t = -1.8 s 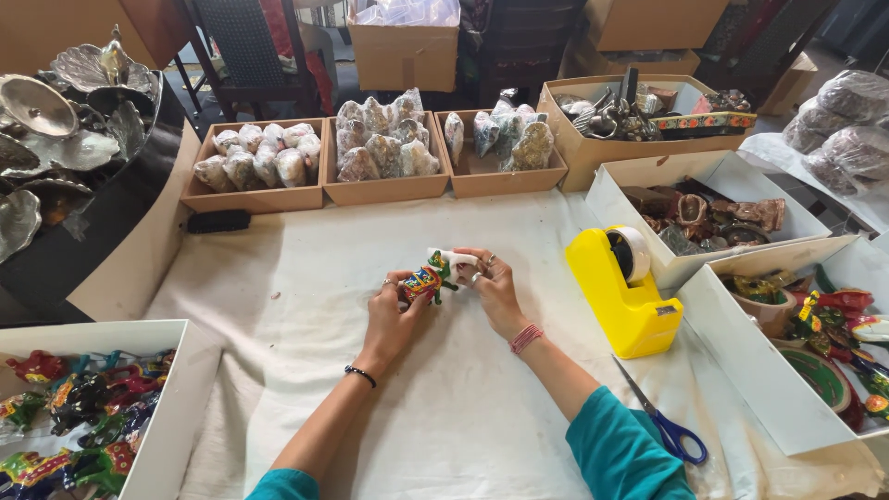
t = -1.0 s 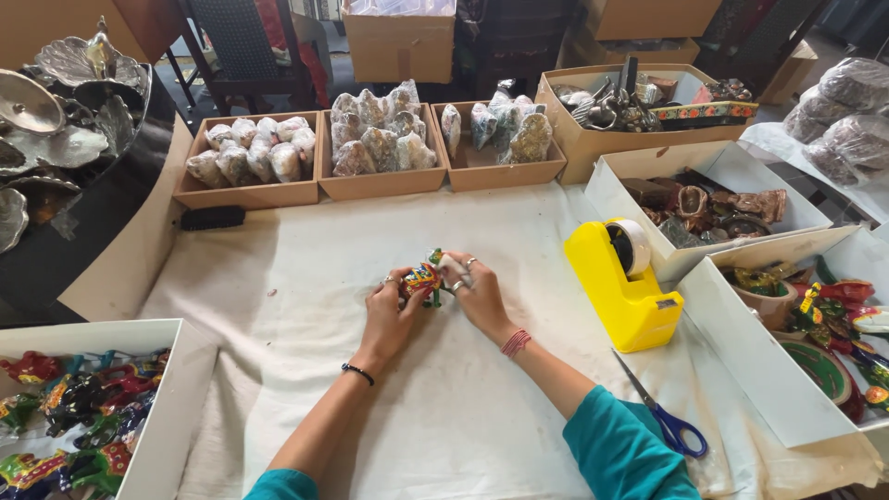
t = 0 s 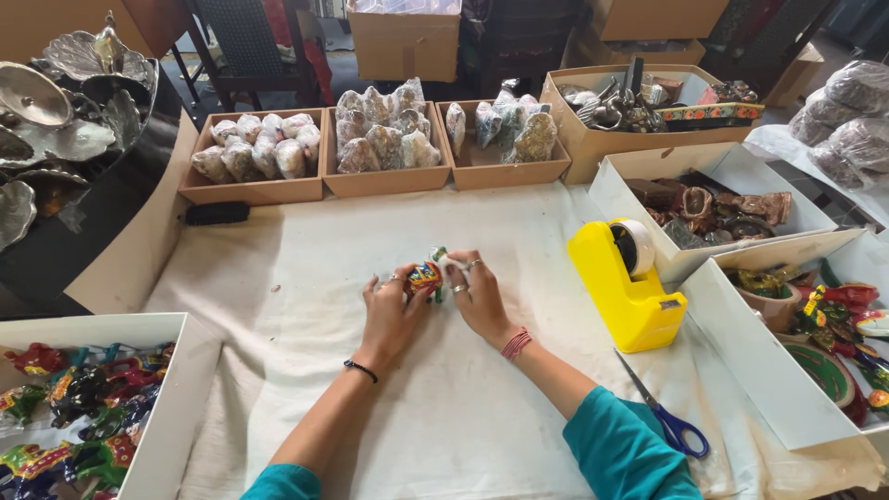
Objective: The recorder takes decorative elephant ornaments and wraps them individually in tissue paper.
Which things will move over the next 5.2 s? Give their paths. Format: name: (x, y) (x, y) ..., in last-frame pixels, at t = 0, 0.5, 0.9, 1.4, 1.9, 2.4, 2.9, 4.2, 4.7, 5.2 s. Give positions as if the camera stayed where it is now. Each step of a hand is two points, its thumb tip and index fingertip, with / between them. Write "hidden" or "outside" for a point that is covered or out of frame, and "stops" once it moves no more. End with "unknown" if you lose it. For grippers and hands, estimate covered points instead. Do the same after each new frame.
small white wiping cloth: (449, 267) (457, 264) (466, 257) (454, 263) stops

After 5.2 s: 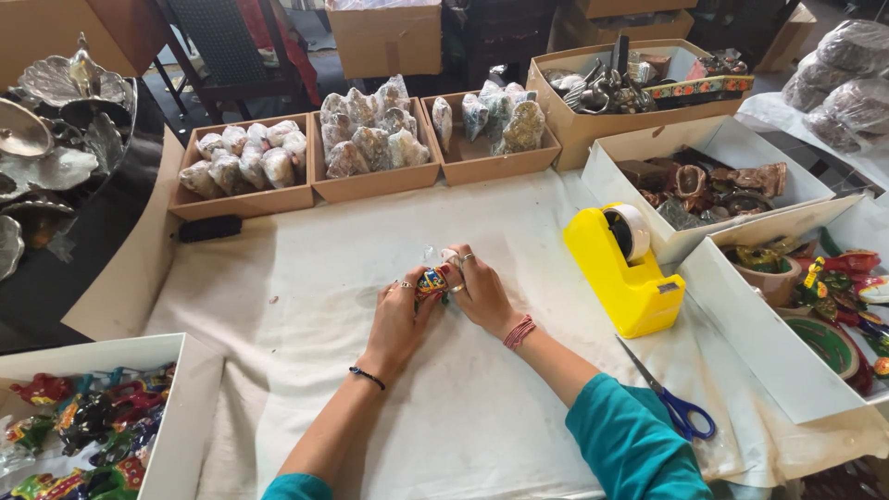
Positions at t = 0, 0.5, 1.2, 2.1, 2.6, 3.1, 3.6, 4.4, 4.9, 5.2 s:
small white wiping cloth: (449, 257) (450, 257) (450, 257) (450, 258) (452, 253) (433, 269) (435, 270) (431, 269) (420, 287) (420, 286)
left hand: (435, 295)/(425, 268) (436, 295)/(425, 268) (435, 295)/(425, 268) (434, 295)/(424, 267) (432, 289)/(420, 269) (424, 286)/(406, 269) (429, 290)/(411, 269) (432, 298)/(422, 267) stops
right hand: (445, 265)/(449, 251) (445, 266)/(450, 252) (445, 265)/(450, 252) (452, 257)/(451, 257) (448, 257)/(450, 257) (445, 280)/(433, 256) (446, 274)/(447, 261) (446, 284)/(433, 271) (448, 291)/(430, 279) (447, 290)/(431, 281)

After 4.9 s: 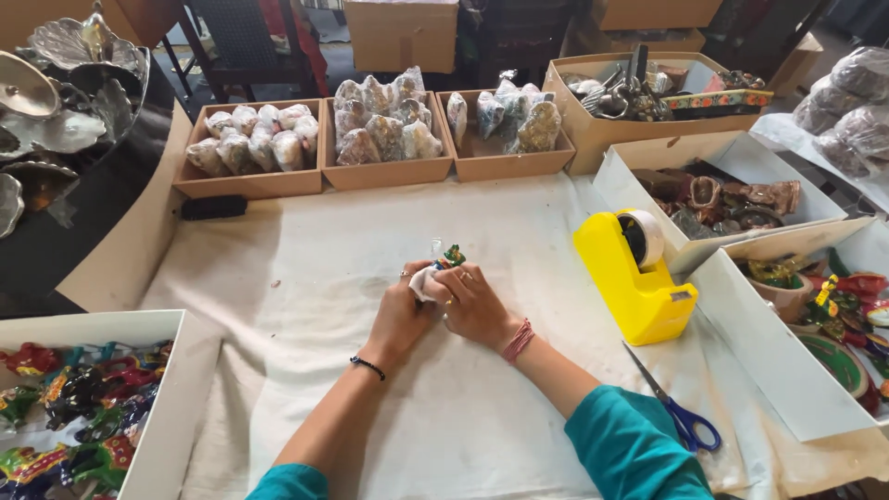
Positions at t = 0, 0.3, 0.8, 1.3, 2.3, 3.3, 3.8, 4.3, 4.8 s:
green painted animal figurine: (438, 275) (436, 275) (420, 269) (440, 263) (427, 261) (414, 261) (422, 337) (400, 286) (406, 278)
small white wiping cloth: (424, 283) (423, 283) (438, 267) (452, 257) (445, 248) (450, 252) (458, 326) (427, 276) (438, 273)
left hand: (435, 297)/(427, 262) (436, 299)/(425, 265) (427, 286)/(414, 258) (440, 304)/(424, 247) (423, 272)/(416, 260) (402, 274)/(398, 266) (420, 364)/(398, 324) (401, 305)/(389, 279) (410, 292)/(397, 273)
right hand: (451, 289)/(434, 275) (450, 288)/(435, 277) (451, 281)/(445, 265) (446, 277)/(456, 251) (457, 255)/(455, 244) (451, 268)/(446, 260) (460, 336)/(453, 319) (434, 292)/(425, 265) (435, 280)/(431, 258)

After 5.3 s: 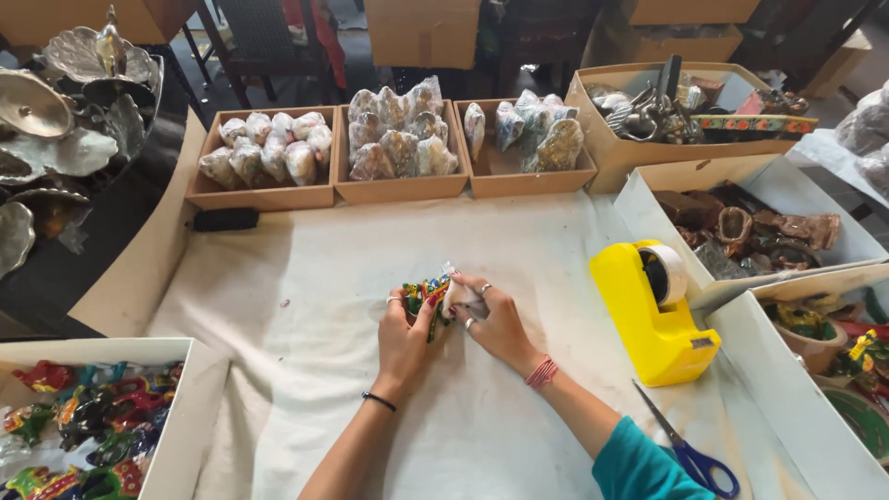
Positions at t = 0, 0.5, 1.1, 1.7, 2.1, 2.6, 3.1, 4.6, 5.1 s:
green painted animal figurine: (429, 297) (434, 295) (425, 292) (443, 305) (438, 298) (436, 293) (425, 292) (422, 280) (445, 305)
small white wiping cloth: (457, 296) (466, 290) (453, 294) (469, 297) (480, 276) (485, 268) (457, 279) (416, 297) (469, 299)
left hand: (429, 299)/(416, 292) (418, 296)/(419, 286) (428, 295)/(417, 285) (450, 314)/(433, 300) (444, 306)/(427, 298) (444, 305)/(426, 289) (435, 297)/(429, 282) (404, 290)/(397, 263) (450, 324)/(420, 262)
right hand: (460, 301)/(458, 274) (470, 289)/(464, 283) (462, 288)/(450, 277) (468, 280)/(458, 286) (485, 272)/(467, 279) (487, 270)/(478, 268) (475, 288)/(464, 274) (437, 326)/(423, 294) (474, 308)/(467, 290)

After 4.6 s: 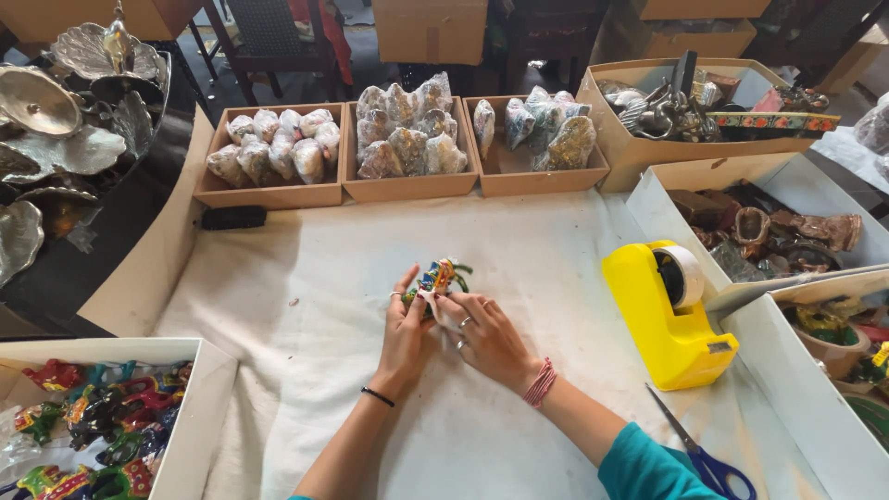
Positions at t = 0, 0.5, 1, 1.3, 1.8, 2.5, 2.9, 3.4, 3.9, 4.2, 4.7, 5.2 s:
green painted animal figurine: (436, 282) (459, 308) (437, 295) (435, 295) (439, 295) (430, 293) (431, 293) (434, 294) (440, 296) (445, 297) (445, 306) (449, 314)
small white wiping cloth: (431, 300) (483, 302) (495, 278) (497, 291) (469, 291) (456, 297) (456, 304) (458, 302) (469, 299) (486, 280) (470, 290) (463, 294)
left hand: (418, 292)/(411, 265) (466, 327)/(435, 265) (434, 296)/(432, 285) (430, 294)/(431, 283) (437, 299)/(436, 285) (418, 291)/(422, 282) (419, 292)/(423, 283) (419, 291)/(423, 282) (428, 296)/(430, 285) (434, 298)/(437, 287) (440, 302)/(445, 292) (444, 305)/(449, 297)
right hand: (452, 330)/(438, 297) (489, 311)/(481, 293) (514, 277)/(504, 268) (508, 282)/(506, 276) (478, 292)/(468, 286) (462, 304)/(458, 293) (458, 306)/(456, 292) (457, 313)/(458, 294) (469, 290)/(466, 303) (498, 274)/(484, 282) (473, 292)/(472, 289) (479, 285)/(465, 290)

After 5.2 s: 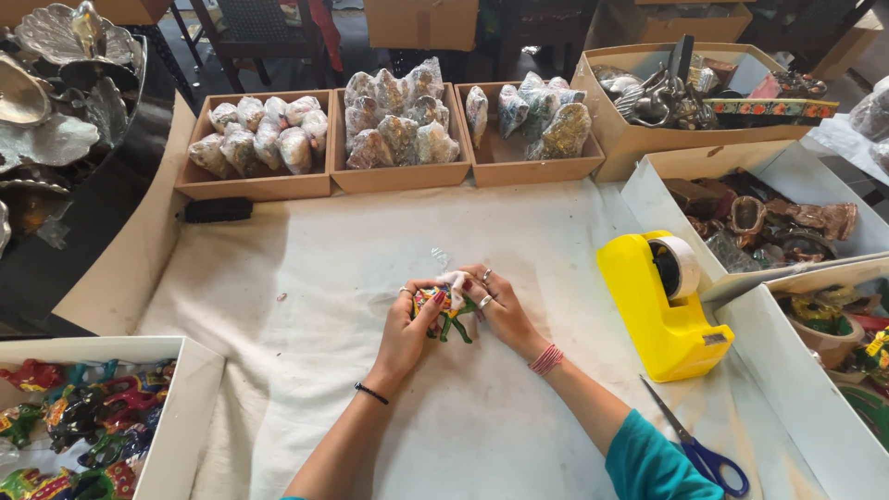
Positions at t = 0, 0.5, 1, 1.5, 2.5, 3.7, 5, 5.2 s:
green painted animal figurine: (442, 307) (443, 308) (423, 281) (426, 283) (441, 289) (453, 307) (450, 290) (451, 289)
small white wiping cloth: (456, 286) (457, 284) (425, 285) (473, 270) (471, 271) (473, 283) (456, 273) (455, 286)
left hand: (437, 298)/(441, 289) (437, 297)/(443, 292) (410, 284)/(417, 269) (410, 285)/(418, 272) (437, 294)/(435, 276) (441, 298)/(451, 294) (451, 308)/(440, 269) (450, 312)/(445, 268)
right hand: (472, 277)/(458, 282) (471, 285)/(466, 280) (460, 308)/(441, 277) (476, 285)/(478, 276) (475, 276)/(470, 260) (473, 279)/(468, 283) (464, 298)/(450, 281) (464, 306)/(449, 288)

